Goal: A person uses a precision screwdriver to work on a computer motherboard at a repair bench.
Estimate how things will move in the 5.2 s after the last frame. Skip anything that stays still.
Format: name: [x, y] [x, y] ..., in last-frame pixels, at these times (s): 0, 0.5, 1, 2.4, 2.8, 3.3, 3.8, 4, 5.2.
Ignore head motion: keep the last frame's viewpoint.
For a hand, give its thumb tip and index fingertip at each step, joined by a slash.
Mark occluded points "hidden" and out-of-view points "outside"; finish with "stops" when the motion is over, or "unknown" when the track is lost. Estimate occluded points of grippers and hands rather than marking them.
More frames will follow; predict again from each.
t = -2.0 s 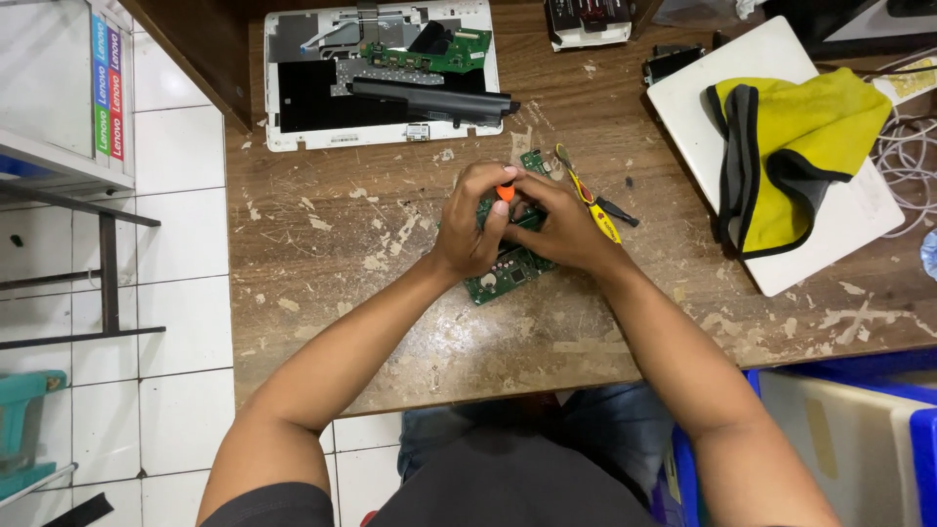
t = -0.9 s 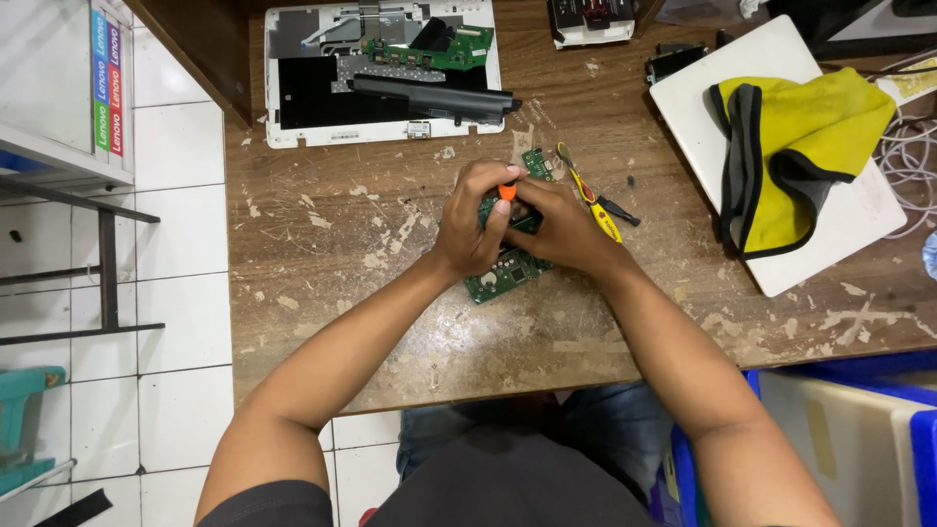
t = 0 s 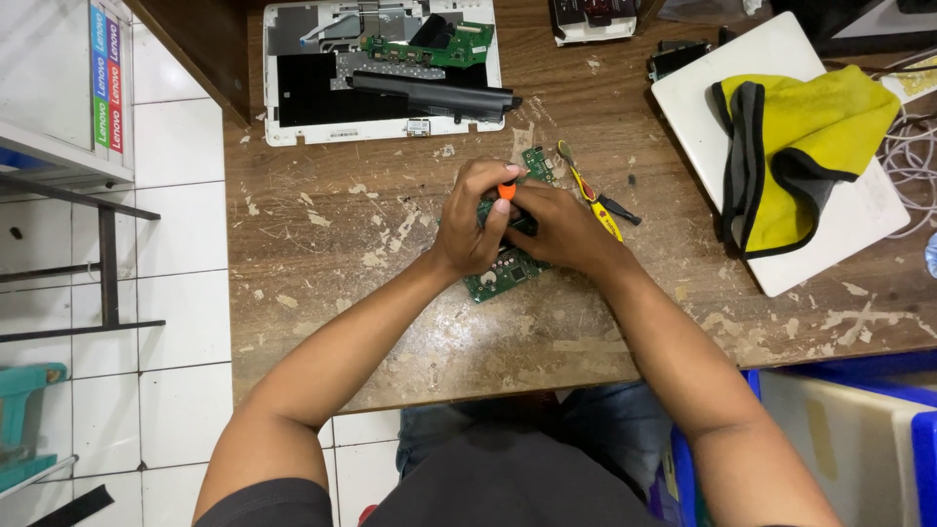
right hand: [504, 232]/[505, 214] [503, 229]/[508, 217] [499, 230]/[509, 219] [493, 227]/[504, 216] [495, 226]/[503, 211] [489, 219]/[498, 209] [503, 220]/[500, 211] [495, 211]/[501, 204] [501, 215]/[511, 208]

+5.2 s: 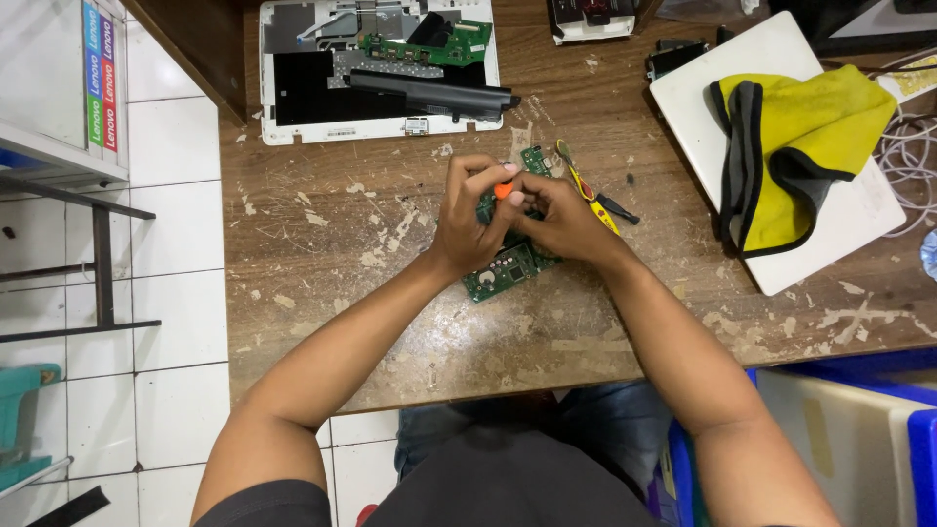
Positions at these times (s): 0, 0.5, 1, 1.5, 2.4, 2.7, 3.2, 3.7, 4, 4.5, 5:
left hand: [516, 195]/[512, 167] [514, 198]/[515, 172] [502, 204]/[517, 176] [514, 203]/[516, 177] [521, 208]/[521, 184] stops

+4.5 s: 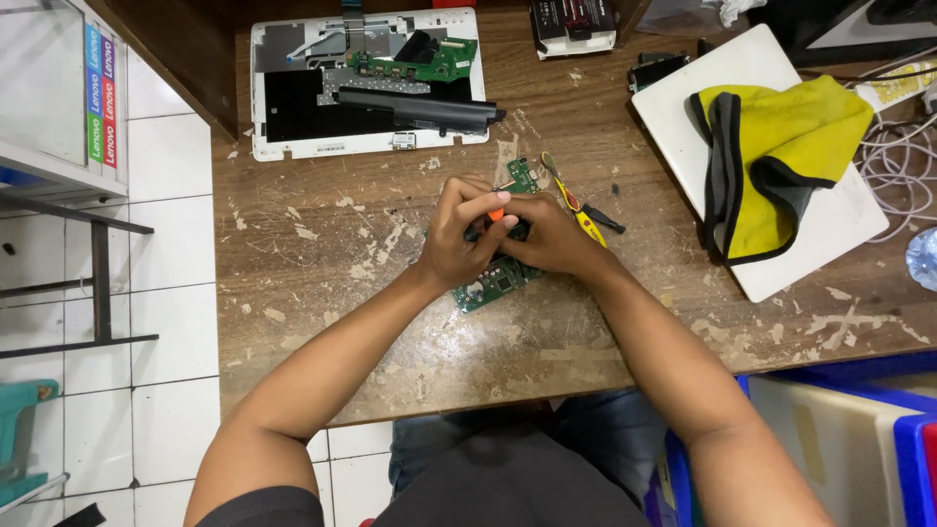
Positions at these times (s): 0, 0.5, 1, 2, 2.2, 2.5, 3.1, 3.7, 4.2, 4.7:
left hand: [508, 220]/[504, 193] [502, 218]/[506, 193] [494, 217]/[499, 188] [509, 216]/[500, 192] [510, 219]/[501, 193] [494, 218]/[506, 192] [510, 221]/[500, 195] [491, 225]/[503, 189] stops
right hand: [478, 239]/[484, 235] [481, 241]/[490, 237] [485, 235]/[496, 234] [480, 242]/[490, 238] [481, 241]/[486, 234] [484, 239]/[490, 232] [480, 240]/[488, 235] [477, 232]/[494, 228] [481, 233]/[494, 217] [482, 234]/[488, 210]

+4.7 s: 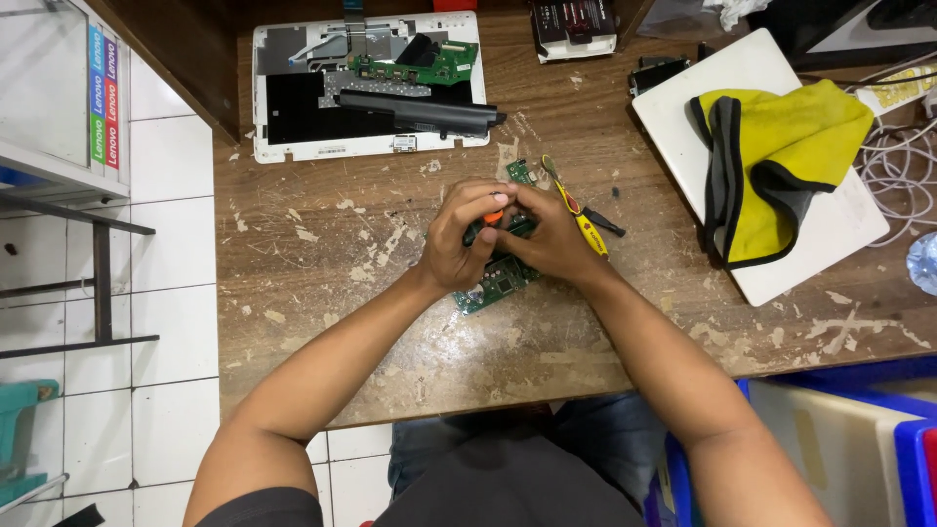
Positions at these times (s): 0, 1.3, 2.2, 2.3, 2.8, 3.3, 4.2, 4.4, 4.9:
left hand: [493, 234]/[506, 195] [506, 230]/[509, 203] [512, 225]/[508, 208] [514, 226]/[500, 211] [487, 220]/[515, 200] [518, 224]/[499, 212] [518, 227]/[509, 206] [486, 223]/[516, 192] [502, 226]/[513, 198]
right hand: [482, 236]/[489, 213] [487, 234]/[494, 229] [478, 242]/[487, 238] [480, 241]/[490, 239] [488, 242]/[479, 234] [483, 233]/[478, 228] [487, 232]/[482, 221] [489, 237]/[479, 226] [486, 237]/[491, 224]

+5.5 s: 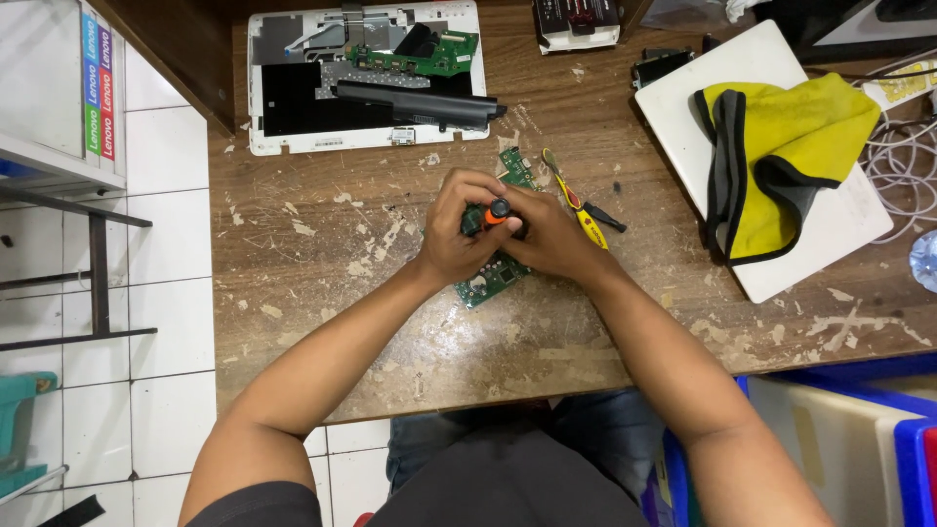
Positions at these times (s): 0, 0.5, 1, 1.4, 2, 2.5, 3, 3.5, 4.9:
orange and black precision screwdriver: [493, 217] [498, 215] [492, 216] [494, 219] [476, 213] [469, 212] [464, 206] [470, 207] [480, 208]
left hand: [520, 221]/[500, 201] [519, 219]/[501, 202] [504, 223]/[519, 200] [518, 220]/[501, 207] [491, 220]/[489, 200] [474, 218]/[482, 199] [460, 220]/[483, 203] [466, 218]/[488, 208] [478, 211]/[504, 203]
right hand: [486, 231]/[481, 215] [488, 231]/[475, 215] [483, 236]/[489, 229] [486, 237]/[486, 228] [491, 243]/[485, 231] [489, 236]/[482, 222] [488, 237]/[478, 219] [491, 229]/[486, 230] [481, 244]/[480, 237]

